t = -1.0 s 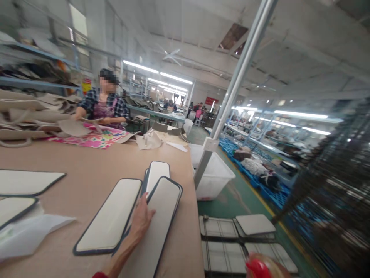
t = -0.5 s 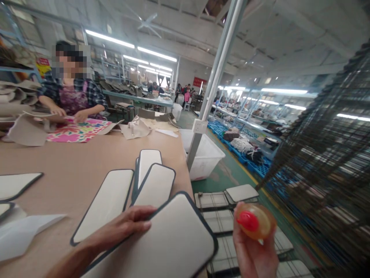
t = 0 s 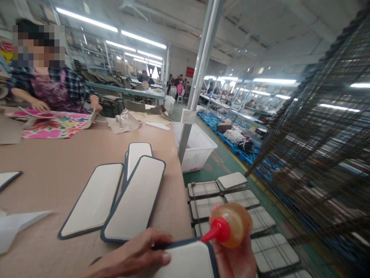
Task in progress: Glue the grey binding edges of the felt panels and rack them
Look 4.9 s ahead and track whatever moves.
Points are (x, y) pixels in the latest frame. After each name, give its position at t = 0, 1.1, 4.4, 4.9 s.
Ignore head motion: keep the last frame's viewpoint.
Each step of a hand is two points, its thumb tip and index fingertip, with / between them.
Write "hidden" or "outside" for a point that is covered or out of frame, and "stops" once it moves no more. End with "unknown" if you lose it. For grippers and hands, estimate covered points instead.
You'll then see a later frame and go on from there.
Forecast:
amber glue bottle with red nozzle: (230, 225) (254, 211) hidden (245, 226)
white felt panel with grey binding: (182, 264) (126, 249) (118, 253) (116, 254)
left hand: (167, 254)/(174, 248) (167, 242)/(177, 236) (153, 210)/(156, 210) (153, 206)/(155, 208)
right hand: (247, 224)/(226, 212) (282, 219)/(257, 188) unknown

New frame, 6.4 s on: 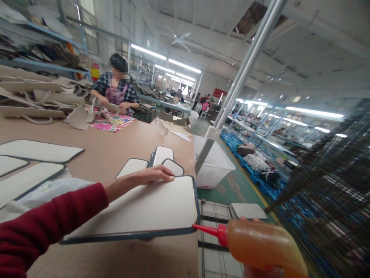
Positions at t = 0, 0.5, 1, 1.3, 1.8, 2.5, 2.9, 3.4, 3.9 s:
amber glue bottle with red nozzle: (261, 246) (265, 238) (263, 229) (255, 226) (251, 224) (249, 224) (249, 226) (243, 226) (242, 221)
white felt panel with grey binding: (145, 210) (148, 218) (158, 216) (155, 217) (154, 220) (157, 221) (159, 219) (162, 213) (169, 205)
left hand: (174, 180)/(172, 186) (177, 180)/(174, 184) (180, 180)/(173, 184) (179, 180)/(173, 184) (178, 179)/(172, 184) (182, 176)/(176, 180) (184, 175)/(179, 178) (187, 170)/(182, 174) (188, 165)/(184, 168)
right hand: (278, 255)/(267, 227) (272, 247)/(273, 226) (270, 234)/(273, 219) (262, 232)/(267, 218) (260, 228)/(264, 216) (258, 228)/(257, 211) (260, 232)/(256, 212) (254, 231)/(257, 213) (257, 227)/(258, 206)

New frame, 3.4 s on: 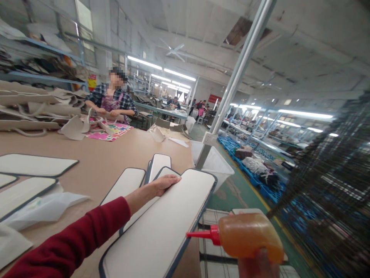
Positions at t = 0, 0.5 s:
white felt panel with grey binding: (162, 226) (169, 218)
right hand: (258, 242)/(261, 222) (260, 238)/(261, 214)

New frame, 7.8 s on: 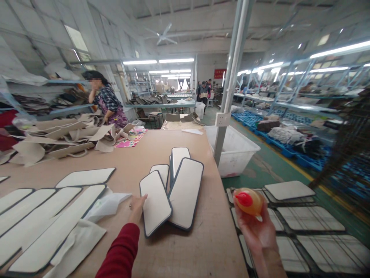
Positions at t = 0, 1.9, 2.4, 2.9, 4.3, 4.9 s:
amber glue bottle with red nozzle: (249, 202) (244, 197) (245, 198) (253, 199) (261, 207) (261, 207)
white felt panel with grey binding: hidden (153, 202) (151, 193) (149, 184) (155, 203) (155, 200)
right hand: (260, 202)/(247, 192) (254, 196)/(242, 188) (256, 198)/(243, 189) (261, 202)/(247, 190) (274, 204)/(257, 197) (273, 203)/(256, 195)

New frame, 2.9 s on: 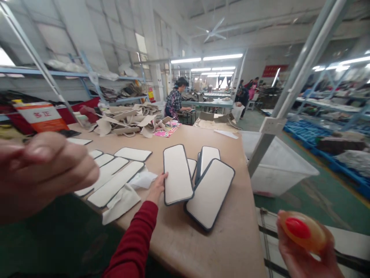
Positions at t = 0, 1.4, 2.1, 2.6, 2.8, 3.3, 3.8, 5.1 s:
amber glue bottle with red nozzle: (303, 231) (316, 246) (318, 245) (306, 229) (298, 218) (292, 223) (331, 249) outside
white felt panel with grey binding: (177, 174) (181, 192) (182, 190) (189, 200) (193, 205) (213, 202) (217, 230) (192, 208)
left hand: (169, 172)/(168, 171) (172, 187)/(175, 188) (174, 186)/(176, 185) unknown
right hand: (317, 239)/(295, 218) (342, 251)/(310, 231) (342, 249)/(312, 228) (333, 232)/(308, 215) (328, 220)/(301, 206) (321, 222)/(290, 204) outside/(337, 230) outside

